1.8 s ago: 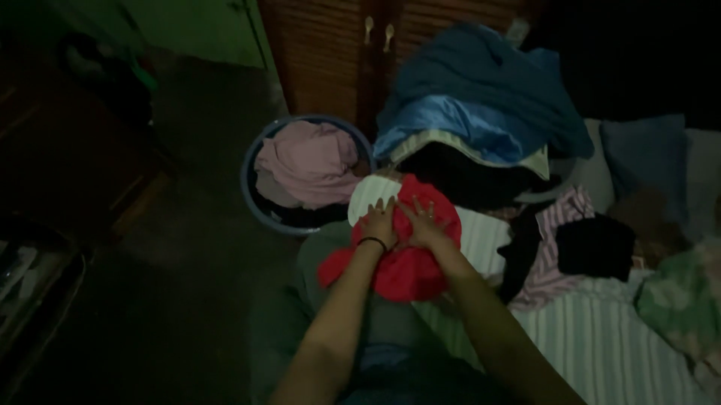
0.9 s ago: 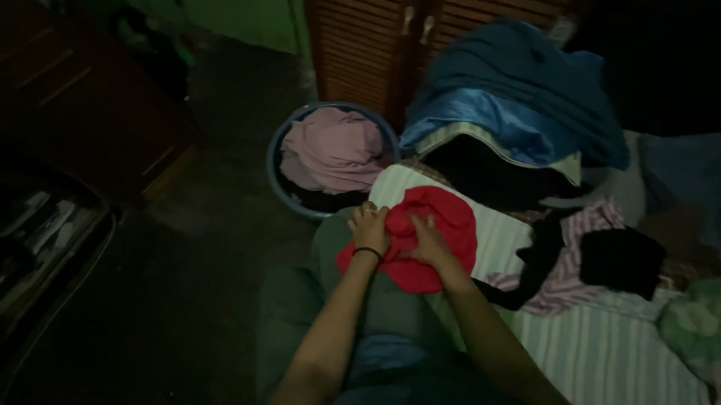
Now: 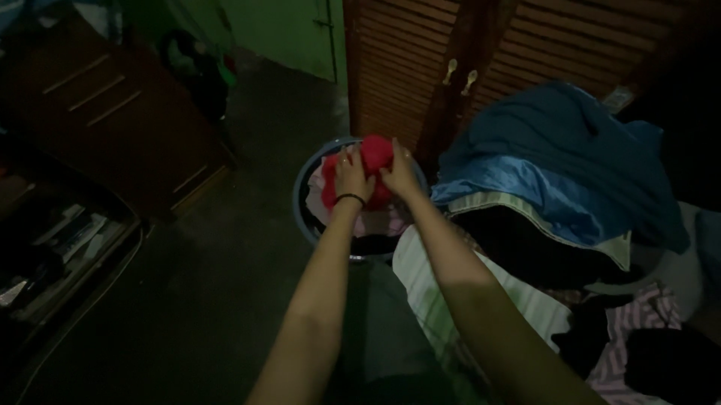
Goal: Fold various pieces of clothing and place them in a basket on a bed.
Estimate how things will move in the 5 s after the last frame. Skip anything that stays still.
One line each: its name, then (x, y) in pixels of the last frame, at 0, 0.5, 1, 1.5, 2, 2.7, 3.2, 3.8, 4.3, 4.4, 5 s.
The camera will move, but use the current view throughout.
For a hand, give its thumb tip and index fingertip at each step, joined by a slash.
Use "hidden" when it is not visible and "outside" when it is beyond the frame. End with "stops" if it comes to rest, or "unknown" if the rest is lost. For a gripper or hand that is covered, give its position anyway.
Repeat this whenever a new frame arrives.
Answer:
large black garment: (671, 362) (671, 362) (690, 360) (669, 358) (620, 297) (463, 192) (382, 101) (341, 173) (350, 202) stops
pink striped garment: (625, 337) (625, 337) (625, 337) (599, 357) (538, 379) (487, 331) (436, 274) (425, 260) (439, 234) (435, 217) (381, 113)
left hand: (373, 179)/(356, 143) (460, 198)/(463, 160) (590, 313)/(607, 278) (594, 341)/(605, 292) (592, 311)/(596, 228) (433, 149)/(448, 149) (351, 116)/(329, 61) (375, 190)/(366, 153) (424, 236)/(416, 181) (429, 221)/(414, 163) (377, 131)/(354, 88)
right hand: (381, 168)/(393, 137) (485, 196)/(505, 155) (615, 338)/(692, 324) (633, 337)/(661, 333) (701, 263)/(701, 245) (482, 219)/(523, 161) (402, 112)/(417, 92) (401, 207)/(411, 164) (437, 202)/(436, 187) (433, 180)/(438, 163) (395, 123)/(399, 88)

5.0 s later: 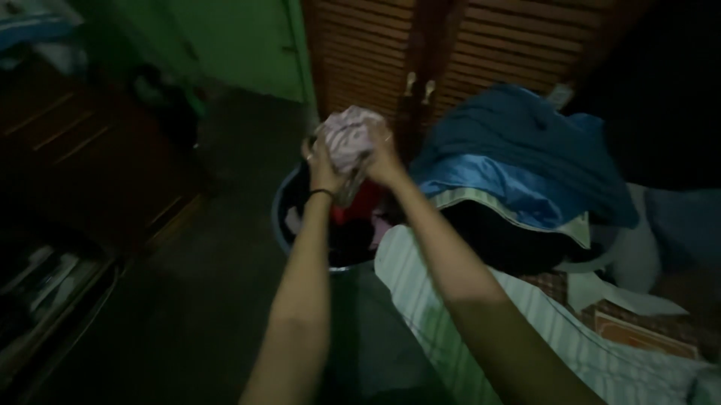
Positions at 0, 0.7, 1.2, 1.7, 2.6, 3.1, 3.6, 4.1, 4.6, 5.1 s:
pink striped garment: (351, 141) (350, 204) stops
white printed bag: (614, 298) (614, 298) (614, 298) (679, 314) (655, 378) (567, 342) stops
small dark frilly garment: hidden hidden hidden (618, 281) (618, 281) (618, 281) (637, 289) (649, 281) stops
left hand: (349, 163)/(320, 125) (459, 230)/(450, 183) (517, 279)/(524, 234) (581, 311)/(610, 281) (670, 347)/(669, 315) (668, 320)/(661, 295) (653, 305)/(662, 282) (677, 299)/(700, 275) (676, 298)/(675, 298) (676, 292)/(678, 287)
right hand: (365, 152)/(364, 119) (481, 220)/(496, 194) (586, 282)/(622, 270) (606, 310)/(622, 296) (678, 367)/(703, 341) (670, 317)/(682, 301) (666, 300)/(671, 291) (654, 307)/(657, 291) (706, 320)/(716, 319) (708, 313)/outside

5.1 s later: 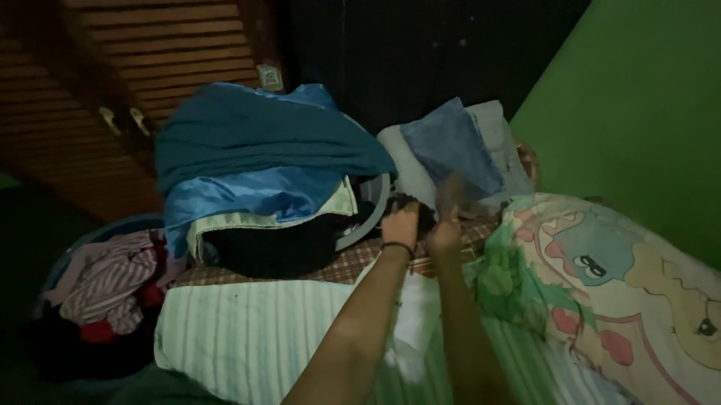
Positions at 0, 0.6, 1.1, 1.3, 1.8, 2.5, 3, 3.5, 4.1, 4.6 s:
white printed bag: (412, 309) (412, 309) (412, 309) (412, 309) (412, 309) (412, 309) (412, 309) (412, 309) (319, 309) (228, 300)
small dark frilly garment: (410, 211) (300, 175) (31, 299) (8, 334) (7, 334) outside outside (14, 316) (19, 302) (19, 302)
brown knitted garment: (456, 199) (310, 118) (56, 244) (22, 286) (44, 316) (69, 288) (60, 287) stops
left hand: (406, 220)/(407, 214) (260, 176)/(258, 146) outside outside outside outside outside (68, 315)/(57, 292) (237, 309)/(235, 281) (163, 322)/(162, 292)
right hand: (439, 222)/(449, 203) (273, 189)/(287, 148) (20, 310)/outside outside outside (89, 295)/(88, 284) (108, 284)/(104, 282) (130, 282)/(123, 274) (261, 323)/(256, 276) (180, 312)/(184, 305)

